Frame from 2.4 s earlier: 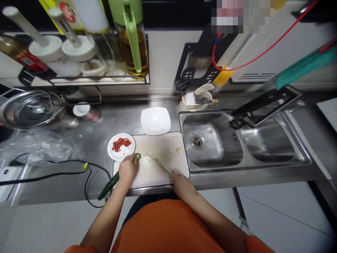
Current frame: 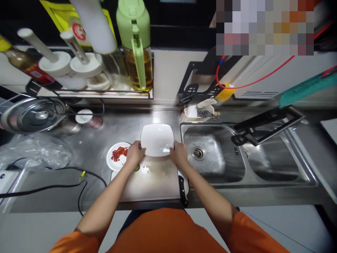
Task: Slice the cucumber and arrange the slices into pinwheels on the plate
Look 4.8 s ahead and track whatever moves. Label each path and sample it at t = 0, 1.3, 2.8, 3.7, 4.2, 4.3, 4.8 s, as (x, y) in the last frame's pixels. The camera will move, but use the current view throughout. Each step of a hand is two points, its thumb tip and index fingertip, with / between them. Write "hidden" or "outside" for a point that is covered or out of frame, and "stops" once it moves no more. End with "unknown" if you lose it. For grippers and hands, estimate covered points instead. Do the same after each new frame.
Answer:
white square plate: (157, 140) (159, 163) stops
thin cucumber slice: hidden hidden (151, 165) (158, 151) stops
left hand: (144, 148)/(141, 145) (137, 172)/(134, 167) (151, 162)/(149, 164) (156, 152)/(157, 150) (156, 147)/(156, 146) stops
right hand: (172, 148)/(172, 146) (172, 173)/(173, 163) (154, 164)/(154, 165) (162, 154)/(160, 157) (161, 150)/(162, 152) (161, 150)/(162, 152) (162, 157)/(158, 152)

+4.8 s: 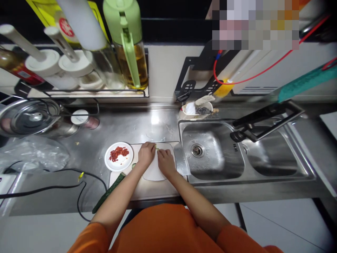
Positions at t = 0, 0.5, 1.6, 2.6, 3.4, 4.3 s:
thin cucumber slice: hidden hidden hidden (145, 170) (156, 161) (156, 148)
left hand: (154, 146)/(156, 145) (154, 146)/(155, 144) (134, 168)/(133, 165) (143, 168)/(143, 168) (155, 161)/(155, 157) (153, 150)/(154, 148)
right hand: (160, 156)/(157, 151) (160, 156)/(157, 151) (163, 168)/(161, 166) (151, 167)/(149, 165) (158, 161)/(157, 162) (159, 145)/(158, 146)

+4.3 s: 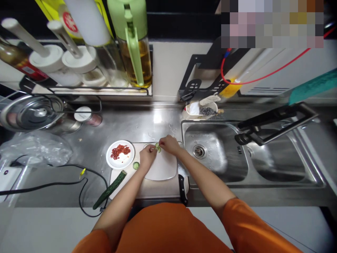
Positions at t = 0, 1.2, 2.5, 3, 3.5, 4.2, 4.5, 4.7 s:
thin cucumber slice: hidden hidden hidden (138, 167) (152, 166) (162, 164) (167, 164) (169, 161)
left hand: (155, 150)/(156, 148) (155, 149)/(156, 150) (136, 166)/(134, 165) (136, 167)/(135, 168) (151, 161)/(150, 165) (161, 165)/(160, 162) (165, 163)/(165, 162) (167, 161)/(167, 160)
right hand: (161, 145)/(160, 146) (160, 144)/(161, 146) (161, 169)/(161, 172) (157, 170)/(156, 173) (154, 164)/(153, 165) (166, 164)/(164, 164) (172, 161)/(171, 161) (174, 158)/(173, 159)

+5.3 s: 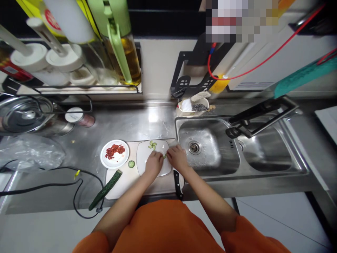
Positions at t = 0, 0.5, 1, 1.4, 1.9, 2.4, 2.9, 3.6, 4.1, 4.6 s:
thin cucumber slice: hidden hidden hidden hidden hidden hidden hidden (139, 168) (150, 168) (158, 165)
left hand: (162, 157)/(162, 156) (162, 157)/(163, 158) (162, 157)/(163, 157) (162, 156)/(163, 157) (158, 156)/(160, 155) (130, 166)/(128, 163) (131, 166)/(129, 163) (138, 167)/(136, 166) (149, 165)/(148, 168) (157, 163)/(154, 161)
right hand: (168, 154)/(168, 154) (168, 164)/(166, 156) (168, 165)/(166, 156) (167, 165)/(166, 155) (167, 165)/(167, 156) (159, 172)/(159, 166) (157, 175)/(156, 170) (149, 168)/(147, 166) (154, 166)/(153, 168) (161, 165)/(160, 167)

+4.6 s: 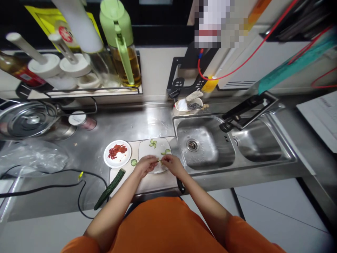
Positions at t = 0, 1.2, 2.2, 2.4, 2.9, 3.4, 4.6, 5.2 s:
thin cucumber slice: (160, 160) (166, 152) stops
thin cucumber slice: hidden hidden hidden hidden hidden hidden (141, 166) (151, 164)
left hand: (159, 158)/(156, 157) (164, 150)/(164, 149) (164, 150)/(164, 151) (164, 150)/(164, 150) (164, 150)/(163, 149) (136, 159)/(136, 158) (140, 165)/(139, 164) (149, 158)/(150, 163)
right hand: (163, 161)/(162, 162) (170, 153)/(169, 153) (170, 153)/(169, 155) (169, 153)/(169, 155) (169, 153)/(169, 155) (166, 162)/(166, 165) (151, 165)/(150, 165) (154, 162)/(154, 163)

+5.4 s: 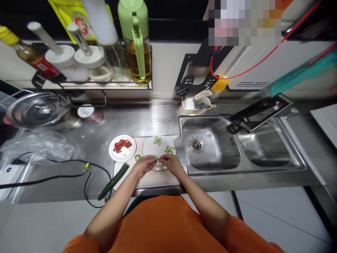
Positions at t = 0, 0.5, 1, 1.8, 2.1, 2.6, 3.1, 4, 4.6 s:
left hand: (157, 157)/(155, 157) (157, 159)/(157, 156) (158, 161)/(160, 160) (157, 160)/(159, 159) (157, 160)/(158, 162) (158, 161)/(158, 163) (158, 161)/(159, 162) (137, 160)/(136, 160) (138, 161)/(136, 160)
right hand: (160, 159)/(159, 160) (163, 161)/(162, 164) (164, 163)/(164, 166) (163, 172)/(160, 169) stops

